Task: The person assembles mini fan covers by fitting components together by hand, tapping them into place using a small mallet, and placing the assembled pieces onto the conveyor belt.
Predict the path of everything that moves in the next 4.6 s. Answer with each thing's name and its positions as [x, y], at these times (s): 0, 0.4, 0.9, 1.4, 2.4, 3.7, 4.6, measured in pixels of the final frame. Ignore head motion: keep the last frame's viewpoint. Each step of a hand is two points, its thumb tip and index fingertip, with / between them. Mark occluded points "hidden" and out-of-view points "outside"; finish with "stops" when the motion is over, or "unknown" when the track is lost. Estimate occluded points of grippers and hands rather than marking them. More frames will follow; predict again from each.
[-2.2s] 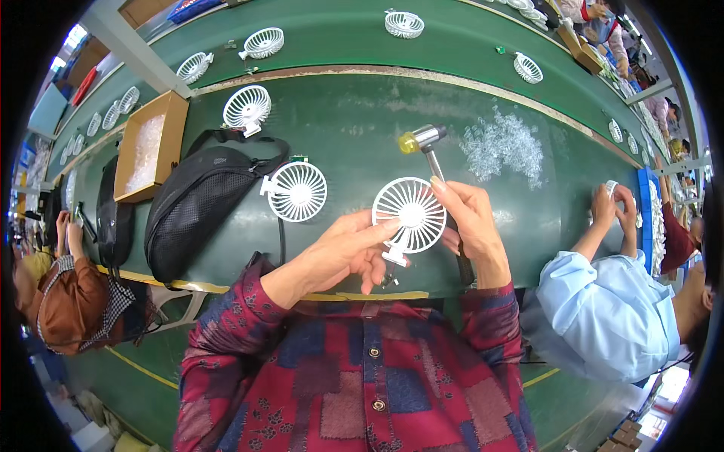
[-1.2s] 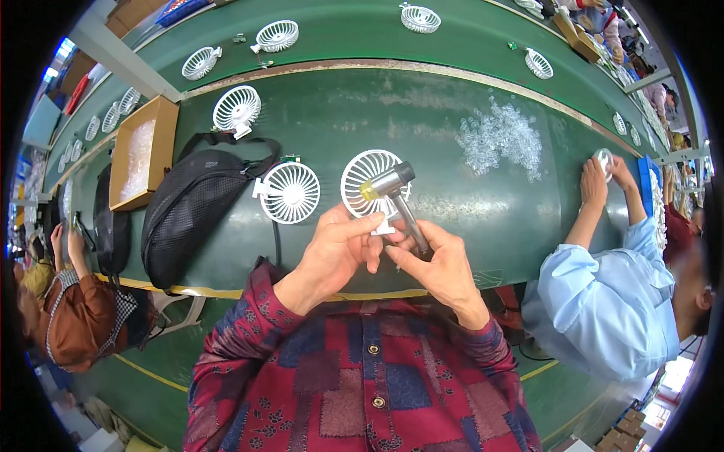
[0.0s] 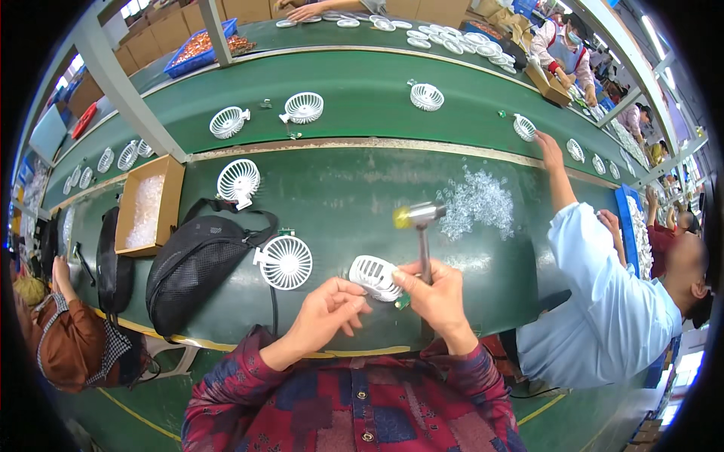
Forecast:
small mallet with yellow tip: [423, 243] [408, 244] [429, 268] [468, 230] [437, 249] [422, 271] [435, 262]
white fan cover with wired circuit board: [376, 278] [374, 278] [373, 273] [367, 278] [382, 289] [375, 284] [321, 121]
white fan cover with wired circuit board: [227, 122] [227, 122] [227, 122] [227, 122] [227, 122] [227, 122] [335, 111]
left hand: [359, 300]/[361, 296] [378, 311]/[387, 289] [375, 304]/[386, 287] [370, 314]/[377, 293] [382, 316]/[387, 268] [382, 308]/[372, 254] [335, 135]/[339, 115]
right hand: [398, 273]/[399, 275] [406, 266]/[413, 271] [439, 289]/[439, 272] [462, 240]/[462, 245] [427, 263]/[418, 270] [406, 292]/[404, 285] [418, 280]/[414, 275]

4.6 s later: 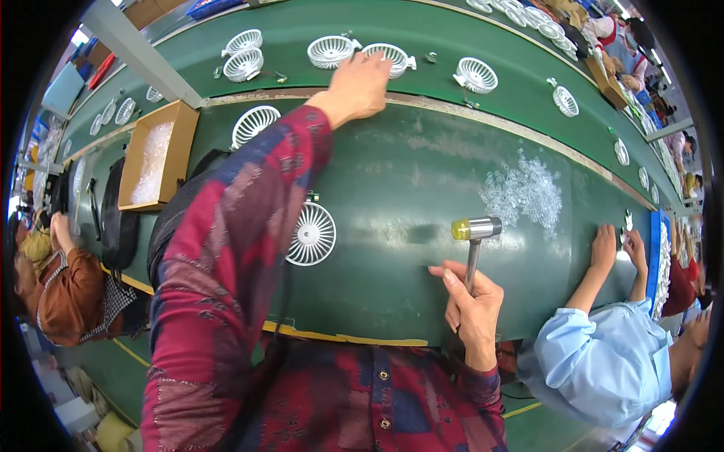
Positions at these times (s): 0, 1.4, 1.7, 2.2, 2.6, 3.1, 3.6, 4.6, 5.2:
small mallet with yellow tip: [473, 255] [432, 216] [448, 243] [411, 273] [385, 286] [387, 292] [376, 302] [412, 272] [404, 259]
white fan cover with wired circuit board: [385, 60] [400, 301] [370, 255] [389, 250] [397, 249] [410, 261] [422, 275] [417, 255] [443, 248]
left hand: [377, 87]/[383, 65] [392, 276]/[402, 277] [376, 253]/[379, 249] [379, 259]/[386, 250] [392, 283]/[387, 239] [389, 285]/[369, 230] [384, 287]/[367, 229] [388, 273]/[367, 220] [412, 257]/[410, 242]
right hand: [451, 273]/[447, 264] [443, 229]/[434, 259] [424, 259]/[413, 266] [397, 303]/[397, 291] [399, 309]/[399, 280] [404, 305]/[408, 272] [396, 313]/[398, 284] [418, 296]/[421, 282] [421, 280]/[425, 260]

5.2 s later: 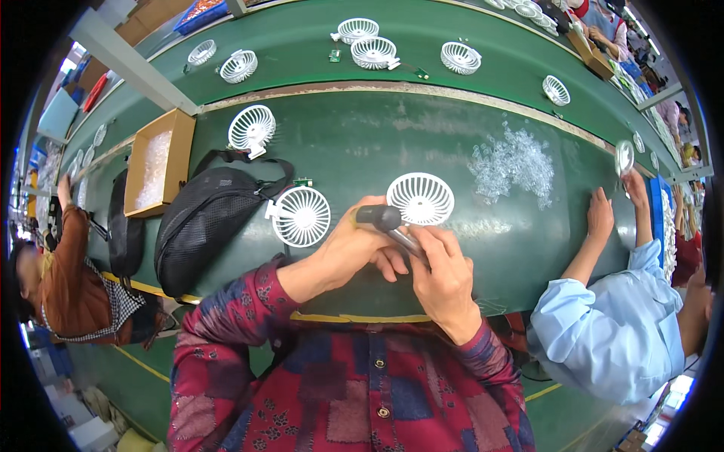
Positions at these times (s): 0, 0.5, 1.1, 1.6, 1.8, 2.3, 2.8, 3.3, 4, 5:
small mallet with yellow tip: [396, 232] [481, 189] [441, 188] [456, 201] [454, 228] [506, 194] [495, 182] [484, 197] [454, 206] [521, 233]
white fan cover with wired circuit board: [420, 200] [397, 210] [388, 232] [374, 230] [375, 232] [376, 236] [370, 231] [381, 236] [387, 245] [302, 63]
white fan cover with wired circuit board: [373, 52] [382, 49] [323, 137] [308, 147] stops
left hand: [403, 228]/[402, 216] [383, 82]/[385, 62] [319, 172]/[324, 158] [387, 262]/[395, 238] unknown
right hand: [416, 252]/[416, 230] [443, 218]/[441, 219] [422, 215]/[426, 224] [456, 231]/[458, 214] [454, 252]/[455, 234] [493, 210]/[494, 214] [492, 200]/[498, 202] [465, 218]/[457, 217] [437, 226]/[421, 233] [482, 229]/[479, 228]

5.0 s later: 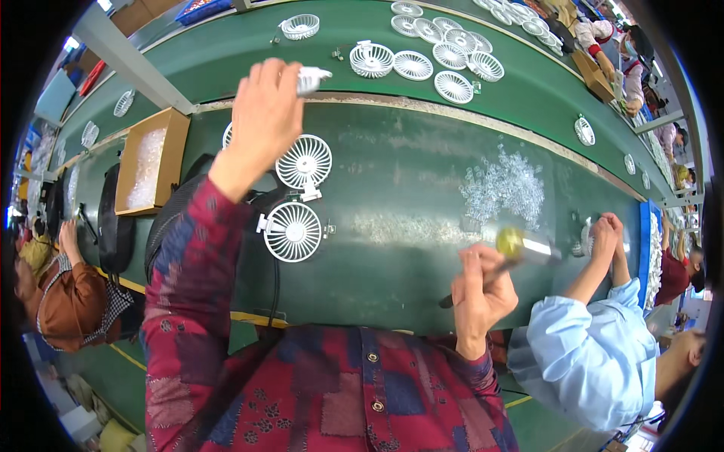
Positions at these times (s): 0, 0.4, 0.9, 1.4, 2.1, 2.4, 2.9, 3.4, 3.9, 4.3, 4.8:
small mallet with yellow tip: [507, 262] [485, 282] [477, 234] [455, 220] [422, 195] [402, 244] [406, 246] [367, 266] [453, 226] [425, 209] [457, 247]
white fan cover with wired circuit board: [303, 80] [342, 48] stops
white fan cover with wired circuit board: [371, 60] [381, 61] [418, 144] [407, 250] [381, 234] [369, 216] [377, 221] [385, 227] [390, 252] [382, 248] [380, 248]
left hand: [298, 102]/[302, 72] [360, 90]/[375, 65] [424, 151]/[404, 152] [353, 227]/[359, 211] [378, 257]/[391, 254] [364, 240]/[380, 241] [374, 246]/[381, 237] [379, 244]/[387, 258] [379, 270]/[380, 264] [387, 278]/[395, 256] [389, 278]/[396, 257]
right hand: [469, 256]/[467, 254] [451, 265]/[439, 283] [453, 236]/[440, 229] [435, 237]/[421, 240] [404, 218]/[402, 223] [384, 271]/[384, 259] [400, 280]/[407, 264] [393, 283]/[390, 266] [414, 249]/[416, 252] [415, 233]/[423, 241] [453, 268]/[454, 253]

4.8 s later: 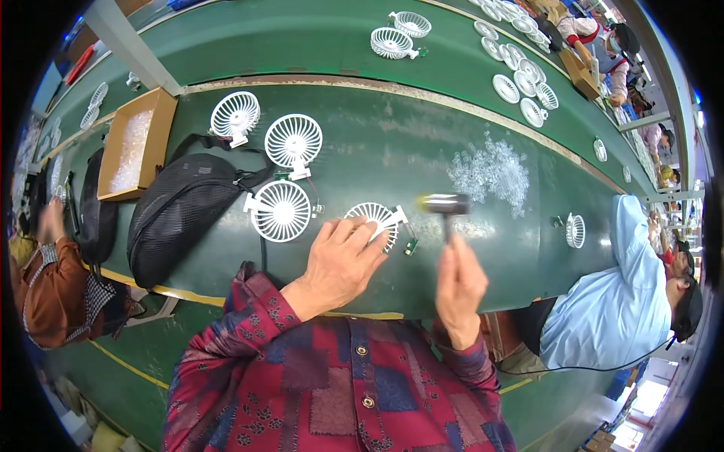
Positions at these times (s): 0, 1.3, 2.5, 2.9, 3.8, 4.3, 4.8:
small mallet with yellow tip: [447, 227] [485, 199] [441, 216] [473, 206] [439, 195] [449, 187] [434, 166]
white fan cover with wired circuit board: [293, 140] [293, 140] [293, 140] [293, 140] [392, 214] [403, 213] [387, 196]
white fan cover with wired circuit board: [371, 227] [364, 237] [380, 253] [390, 137] [358, 42] stops
left hand: [378, 258]/[387, 236] [373, 259]/[370, 208] [385, 277]/[385, 215] [380, 157]/[374, 123] [402, 266]/[405, 240] [385, 229]/[398, 227] [392, 222]/[407, 217]
right hand: [443, 247]/[444, 232] [467, 218]/[463, 218] [418, 238]/[406, 231] [445, 216]/[440, 208] [421, 216]/[413, 219] [435, 206]/[424, 218] [418, 185]/[413, 202]

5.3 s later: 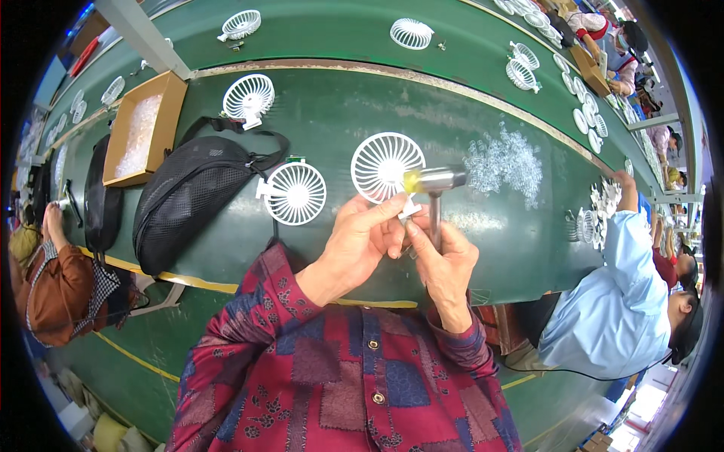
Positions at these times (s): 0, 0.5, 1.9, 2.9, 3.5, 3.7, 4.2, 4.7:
small mallet with yellow tip: [434, 209] [420, 213] [451, 204] [449, 213] [496, 182] [511, 186] [463, 200] [463, 206]
white fan cover with wired circuit board: [388, 168] [387, 177] [410, 217] [385, 210] [384, 214] [383, 215] [397, 234] [402, 240]
left hand: [395, 198]/[408, 197] [394, 207]/[399, 198] [391, 227]/[397, 227] [388, 242]/[398, 220] [391, 243]/[392, 204] [393, 240]/[390, 193] [393, 258]/[401, 205] [400, 263]/[406, 209]
right hand: [412, 227]/[413, 220] [413, 239]/[416, 230] [426, 228]/[430, 224] [456, 233]/[455, 229] [488, 194]/[490, 201] [494, 201]/[494, 205] [449, 215]/[436, 216] [443, 221]/[427, 222]

